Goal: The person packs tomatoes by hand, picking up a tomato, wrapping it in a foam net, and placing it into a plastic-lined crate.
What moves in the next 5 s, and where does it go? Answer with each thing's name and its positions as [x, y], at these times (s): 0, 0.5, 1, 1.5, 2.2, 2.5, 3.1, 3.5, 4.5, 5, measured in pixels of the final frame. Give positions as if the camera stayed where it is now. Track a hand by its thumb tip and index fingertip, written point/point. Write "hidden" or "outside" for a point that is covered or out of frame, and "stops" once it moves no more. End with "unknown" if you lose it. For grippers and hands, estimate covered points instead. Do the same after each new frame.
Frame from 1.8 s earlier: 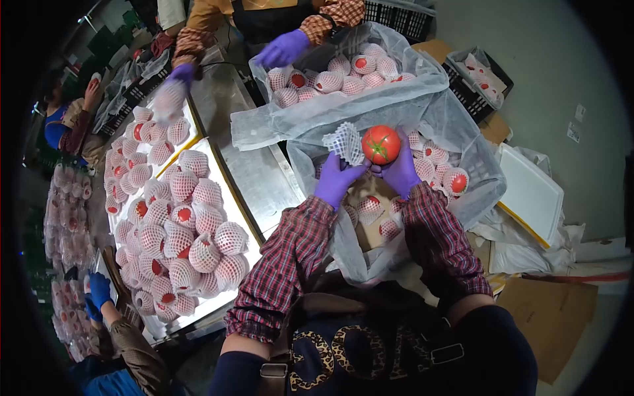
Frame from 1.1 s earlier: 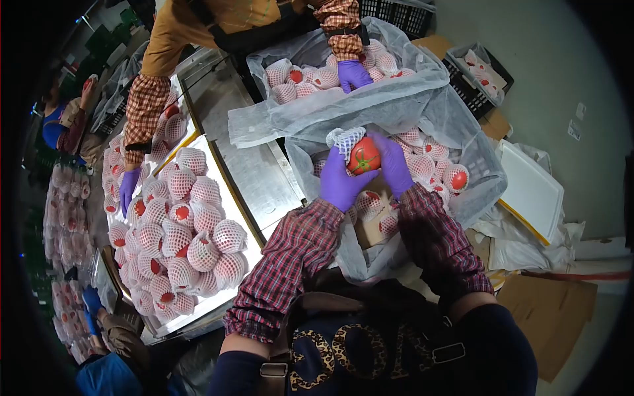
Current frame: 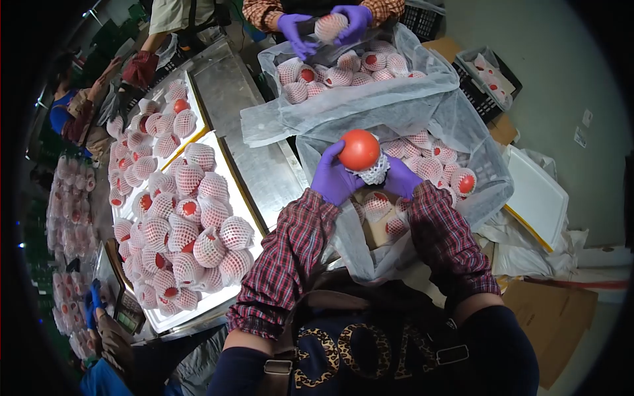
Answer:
red tomato: [359, 149] [345, 152] [121, 249] stops
white foam net: [373, 170] [356, 148] [120, 242] [126, 252] stops
red tomato: hidden hidden hidden hidden [358, 146] [363, 146] [373, 155] [357, 145] [366, 147] [362, 143]
white foam net: hidden hidden hidden hidden [359, 151] [360, 148] [387, 148] [367, 167] [361, 165] [360, 165]
left hand: [341, 143]/[364, 140] [355, 160]/[332, 131] [129, 245]/[107, 242] [123, 224]/[99, 221] [341, 146]/[354, 137] [356, 157]/[342, 129] [360, 147]/[371, 146] [340, 137]/[361, 137] [360, 143]/[367, 142] [345, 138]/[361, 139]
right hand: [376, 147]/[361, 151] [394, 131]/[383, 135] [384, 216]/[388, 199] [413, 205]/[413, 190] [369, 146]/[370, 127] [371, 143]/[374, 128] [404, 130]/[392, 126] [383, 142]/[383, 125] [386, 135]/[378, 150] [367, 152]/[374, 120]

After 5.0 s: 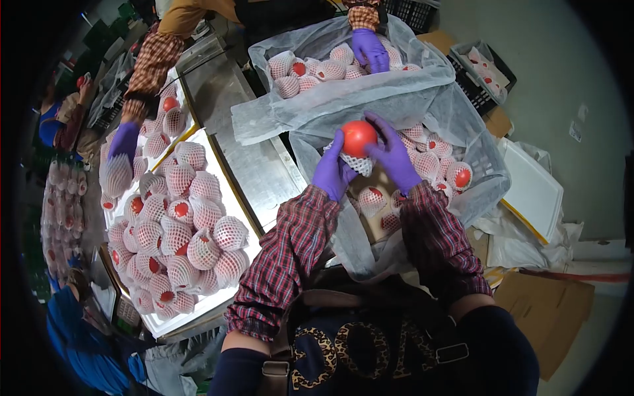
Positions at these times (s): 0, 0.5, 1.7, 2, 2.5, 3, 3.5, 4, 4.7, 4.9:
red tomato: [359, 139] [377, 130] [358, 139] [365, 143] [365, 147] [351, 149] [351, 152] [367, 140] [183, 171] [175, 174]
white foam net: [357, 161] [336, 135] [363, 163] [355, 163] [367, 173] [363, 172] [374, 159] [370, 133] [182, 170] [173, 173]
left hand: [341, 134]/[357, 135] [359, 151]/[346, 145] [344, 132]/[360, 134] [350, 139]/[364, 142] [356, 142]/[368, 142] [342, 138]/[365, 137] [349, 142]/[362, 137] [352, 149]/[341, 125] [183, 194]/[158, 173] [174, 183]/[148, 170]
right hand: [364, 148]/[370, 115] [391, 126]/[374, 125] [374, 131]/[374, 119] [355, 154]/[365, 123] [386, 129]/[371, 127] [371, 138]/[357, 140] [393, 125]/[391, 118] [384, 128]/[378, 123] [377, 200]/[378, 182] [368, 214]/[366, 183]

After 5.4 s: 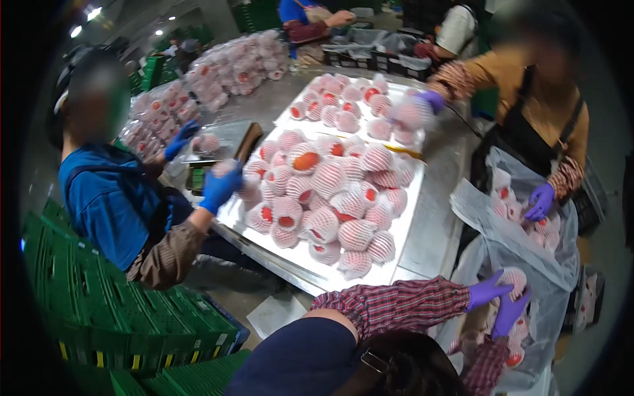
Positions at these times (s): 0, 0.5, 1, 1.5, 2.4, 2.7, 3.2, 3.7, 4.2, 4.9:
red tomato: [512, 283] [499, 291] [504, 285] [503, 292] [512, 290] [512, 286] [518, 292] [508, 284] [502, 274] [335, 148]
white foam net: [512, 281] [509, 293] [492, 281] [491, 300] [508, 275] [496, 285] [499, 278] [498, 301] [507, 277] [335, 142]
left hand: [509, 285]/[503, 267] [509, 280]/[512, 283] [506, 270]/[509, 279] [508, 277]/[506, 286] [511, 298]/[514, 283] [509, 282]/[507, 282] [506, 281]/[501, 276] [511, 277]/[515, 279] [502, 279]/[504, 254] [351, 162]/[350, 142]
right hand: [505, 289]/[527, 282] [523, 293]/[521, 286] [504, 286]/[519, 278] [525, 290]/[518, 284] [535, 293]/[522, 283] [528, 291]/[530, 282] [533, 296]/[528, 286] [501, 294]/[503, 282] [527, 293]/[521, 287] [486, 312]/[495, 306]

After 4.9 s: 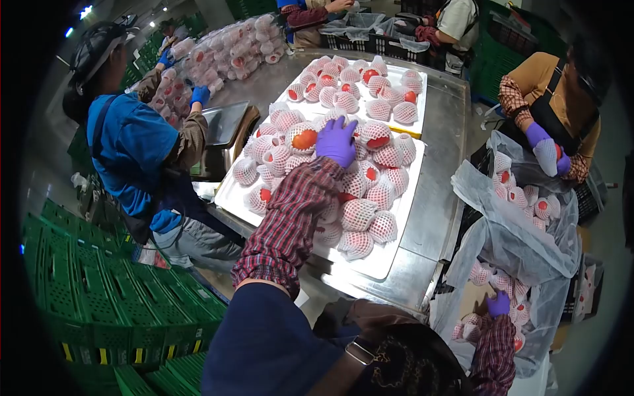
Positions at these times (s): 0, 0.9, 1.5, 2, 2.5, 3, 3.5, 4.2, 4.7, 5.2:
orange-red tomato in foam net: [303, 139] [395, 173] [465, 246] [601, 287] hidden hidden hidden hidden hidden hidden
left hand: [351, 141]/[350, 120] [403, 193]/[386, 151] [466, 271]/[465, 226] [486, 295]/[499, 262] [499, 291]/[508, 281] [502, 278]/[512, 267] [515, 260]/[514, 269] [513, 259]/[519, 264] [507, 244]/[514, 256] [504, 250]/[509, 255]
right hand: [488, 296]/[497, 290] [503, 247]/[508, 234] [481, 247]/[483, 228] [596, 303]/[589, 286] [509, 302]/[514, 299] [500, 308]/[511, 298] [501, 276]/[527, 256] [522, 278]/[520, 267] [524, 275]/[528, 267] [493, 276]/[519, 257]

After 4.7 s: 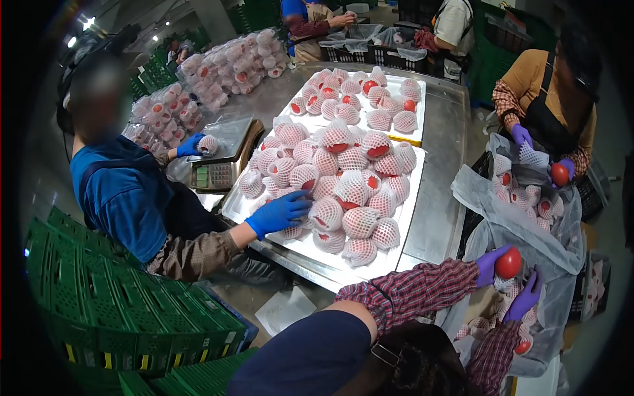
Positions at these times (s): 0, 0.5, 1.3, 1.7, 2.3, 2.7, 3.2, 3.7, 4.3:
red tomato: [508, 262] [508, 265] [520, 271] [515, 267] [515, 271] [514, 276] [515, 273] [512, 275] [517, 274]
white foam net: [504, 283] [505, 268] [505, 249] stops
left hand: [508, 244]/[516, 256] [506, 250]/[511, 255] [504, 275]/[509, 255] [518, 279]/[518, 261] [514, 286]/[516, 263] [509, 292]/[513, 262] [509, 290]/[512, 262] [516, 283]/[511, 269] [513, 288]/[513, 264]
right hand: [527, 275]/[532, 266] [495, 276]/[521, 257] [538, 274]/[519, 267] [533, 274]/[521, 272] [530, 272]/[530, 265] [523, 272]/[528, 264] [524, 270]/[527, 263] [531, 273]/[523, 267] [538, 274]/[526, 264]

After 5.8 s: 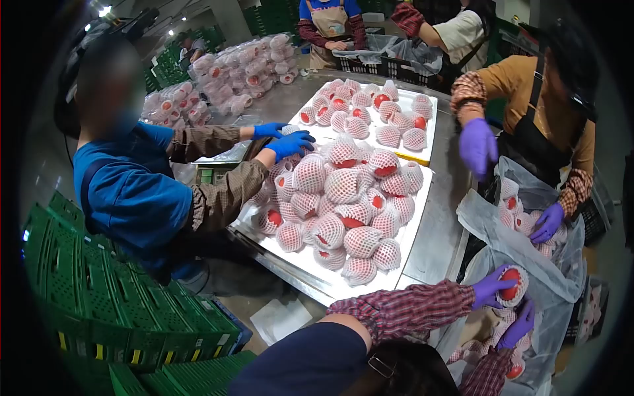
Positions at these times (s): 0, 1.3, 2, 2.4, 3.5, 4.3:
red tomato: [510, 285] [344, 184] stops
white foam net: [516, 288] [344, 184] stops
red tomato: hidden hidden [508, 300] [503, 295] [507, 307] [524, 301]
white foam net: hidden hidden [508, 300] [504, 294] [510, 297] [509, 280]
left hand: [513, 280]/[512, 264] [517, 258]/[520, 261] [511, 291]/[513, 291] [507, 293]/[508, 276] [514, 300]/[519, 301] [513, 298]/[514, 289]
right hand: [526, 302]/[523, 296] [464, 347]/[472, 339] [519, 299]/[515, 292] [503, 300]/[514, 291] [505, 310]/[508, 303] [538, 306]/[525, 293]

